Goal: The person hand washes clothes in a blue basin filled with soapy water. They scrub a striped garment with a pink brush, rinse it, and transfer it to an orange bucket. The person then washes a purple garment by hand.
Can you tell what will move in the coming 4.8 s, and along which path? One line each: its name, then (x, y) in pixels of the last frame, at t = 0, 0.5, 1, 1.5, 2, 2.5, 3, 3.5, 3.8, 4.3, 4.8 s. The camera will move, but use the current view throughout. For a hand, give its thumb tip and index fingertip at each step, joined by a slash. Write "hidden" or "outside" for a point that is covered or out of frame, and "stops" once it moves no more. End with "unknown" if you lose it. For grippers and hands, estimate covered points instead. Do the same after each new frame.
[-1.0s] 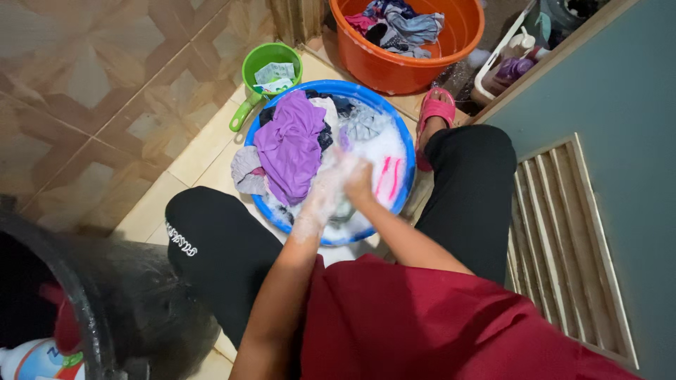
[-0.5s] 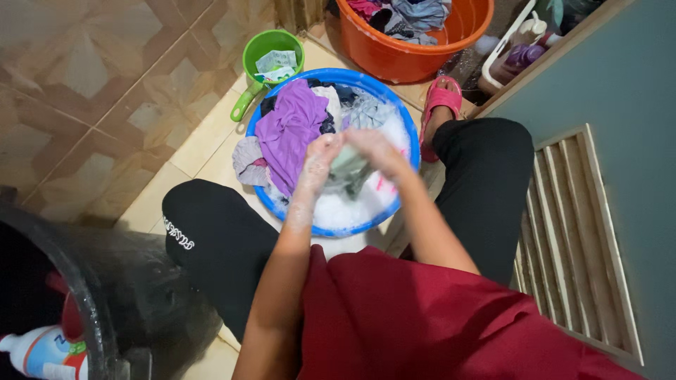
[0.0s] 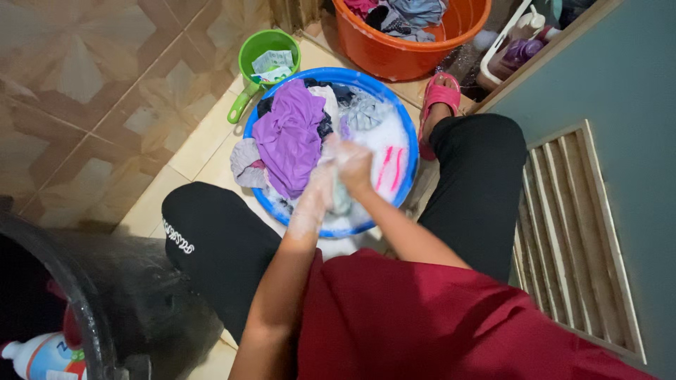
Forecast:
pale green garment: (340, 192) (351, 172) (325, 162) (316, 176) (320, 175) (343, 148) (315, 190) (319, 169) (329, 169) (319, 169) (317, 184)
pink scrub brush: (390, 169) (390, 169) (378, 154) (322, 149) (330, 140) (368, 90) (306, 153) (340, 137) (359, 152) (342, 130) (313, 150)
left hand: (330, 151)/(345, 162) (353, 172)/(351, 177) (308, 147)/(321, 146) (306, 155)/(317, 153) (304, 148)/(323, 157) (335, 163)/(332, 171) (300, 136)/(323, 153) (290, 137)/(319, 155) (293, 139)/(330, 157) (285, 136)/(325, 143) (282, 133)/(328, 142)
right hand: (331, 154)/(329, 148) (363, 128)/(364, 136) (365, 160)/(374, 165) (315, 164)/(333, 154) (323, 157)/(330, 151) (360, 115)/(362, 109) (306, 169)/(320, 163) (332, 154)/(340, 152) (366, 146)/(360, 159) (345, 138)/(346, 150) (342, 146)/(346, 160)

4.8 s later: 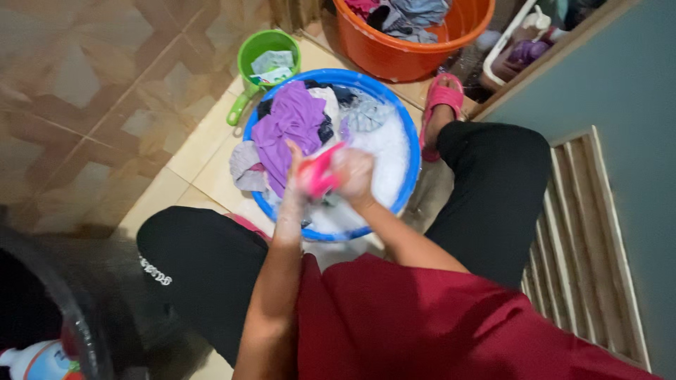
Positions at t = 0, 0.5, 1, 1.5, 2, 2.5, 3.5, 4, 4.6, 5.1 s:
pale green garment: (321, 193) (315, 181) (327, 176) (303, 204) (310, 177) (314, 183) (303, 177) (318, 172) (315, 175) (327, 159)
pink scrub brush: (320, 172) (333, 164) (338, 137) (304, 180) (336, 164) (376, 166) (329, 168) (362, 185) stops
left hand: (286, 141)/(333, 150) (282, 144)/(327, 152) (289, 138)/(315, 163) (287, 139)/(310, 160) (280, 139)/(294, 172) (290, 145)/(302, 162) (272, 140)/(284, 167) (284, 120)/(285, 150) (302, 123)/(317, 132) (308, 109)/(317, 122)
right hand: (346, 155)/(351, 168) (345, 150)/(349, 161) (335, 152)/(333, 137) (304, 188)/(324, 185) (314, 173)/(329, 174) (366, 154)/(363, 164) (339, 156)/(337, 167) (342, 141)/(332, 147) (296, 125)/(308, 138) (332, 132)/(332, 137)

